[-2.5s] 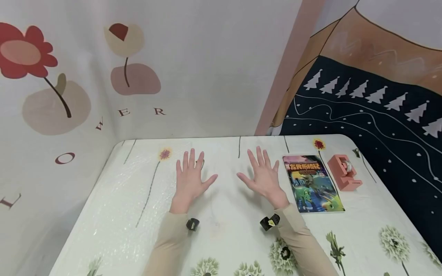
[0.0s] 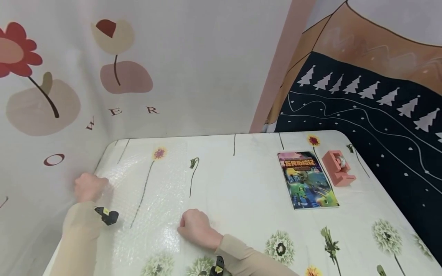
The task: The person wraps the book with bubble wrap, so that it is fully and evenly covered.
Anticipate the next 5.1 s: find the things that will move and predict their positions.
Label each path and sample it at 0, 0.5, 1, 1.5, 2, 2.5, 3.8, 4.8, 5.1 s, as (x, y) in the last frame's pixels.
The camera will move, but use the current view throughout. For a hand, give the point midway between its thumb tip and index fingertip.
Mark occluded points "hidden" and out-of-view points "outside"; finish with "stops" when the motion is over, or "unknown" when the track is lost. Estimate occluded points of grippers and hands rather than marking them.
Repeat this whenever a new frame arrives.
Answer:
clear bubble wrap sheet: (139, 198) (150, 198) (171, 195) (193, 195) (215, 200) (231, 202) (239, 202) stops
left hand: (93, 186) (104, 177) (114, 180) (130, 188) (153, 197) (169, 199) (184, 198) stops
right hand: (176, 231) (194, 218) (225, 201) (250, 191) (271, 185) (282, 187) (290, 191) (291, 194) (291, 194)

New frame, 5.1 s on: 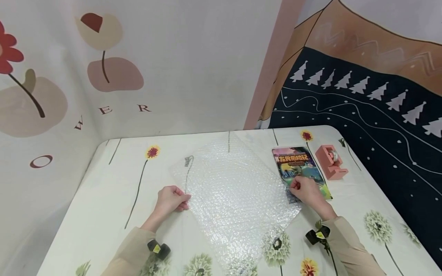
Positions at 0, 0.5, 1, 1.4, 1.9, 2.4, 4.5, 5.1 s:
colorful illustrated book: (300, 173) (300, 173) (300, 173) (299, 173) (300, 174) (300, 174) (319, 155) (288, 157)
left hand: (180, 197) (181, 191) (219, 176) (256, 174) (276, 172) (279, 171) (286, 151) (257, 153)
right hand: (286, 190) (292, 185) (307, 180) (316, 182) (318, 186) (317, 184) (343, 167) (308, 167)

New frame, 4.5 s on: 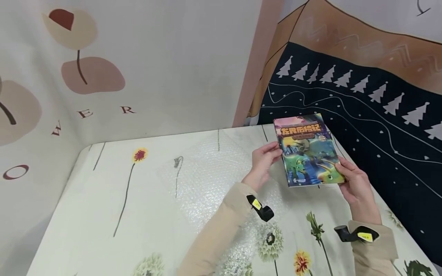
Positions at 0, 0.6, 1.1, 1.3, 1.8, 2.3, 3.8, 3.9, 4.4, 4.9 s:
colorful illustrated book: (308, 150) (278, 153) (258, 154) (251, 155) (234, 159) (223, 167) (222, 186) stops
left hand: (276, 147) (248, 150) (228, 151) (220, 152) (202, 157) (192, 166) (194, 186) (194, 186) (194, 185) (205, 181)
right hand: (331, 160) (298, 162) (277, 164) (270, 165) (253, 168) (242, 177) (240, 194) (240, 195) (240, 196) (232, 223)

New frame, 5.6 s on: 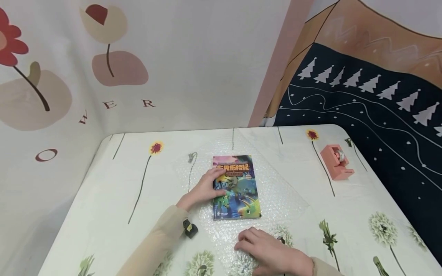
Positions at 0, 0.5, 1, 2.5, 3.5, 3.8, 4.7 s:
clear bubble wrap sheet: (238, 195) (237, 195) (237, 187) (236, 185) stops
right hand: (234, 265) (233, 245) (235, 204) (232, 189) (234, 141) (235, 138) (230, 142)

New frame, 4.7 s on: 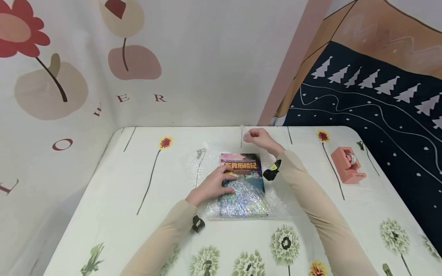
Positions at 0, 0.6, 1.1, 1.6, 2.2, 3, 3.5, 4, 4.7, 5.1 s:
clear bubble wrap sheet: (242, 182) (241, 185) (242, 185) (242, 185) (242, 184) (242, 184) (238, 184) (231, 184) stops
right hand: (239, 140) (239, 164) (238, 175) (240, 184) (259, 182) (303, 197) (278, 188) (247, 187) (234, 189) (233, 195)

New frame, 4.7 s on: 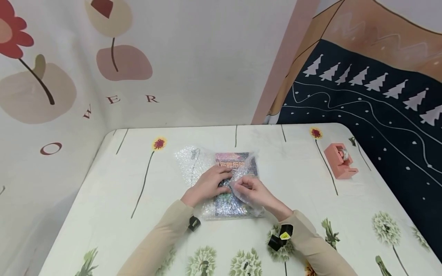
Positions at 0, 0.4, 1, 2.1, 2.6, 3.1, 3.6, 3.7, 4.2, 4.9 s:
clear bubble wrap sheet: (225, 183) (225, 184) (225, 183) (226, 184) (225, 184) (232, 183) (236, 183) stops
left hand: (226, 184) (222, 182) (225, 186) (184, 170) (180, 173) (203, 164) (229, 169) (230, 170) (227, 170) (232, 171)

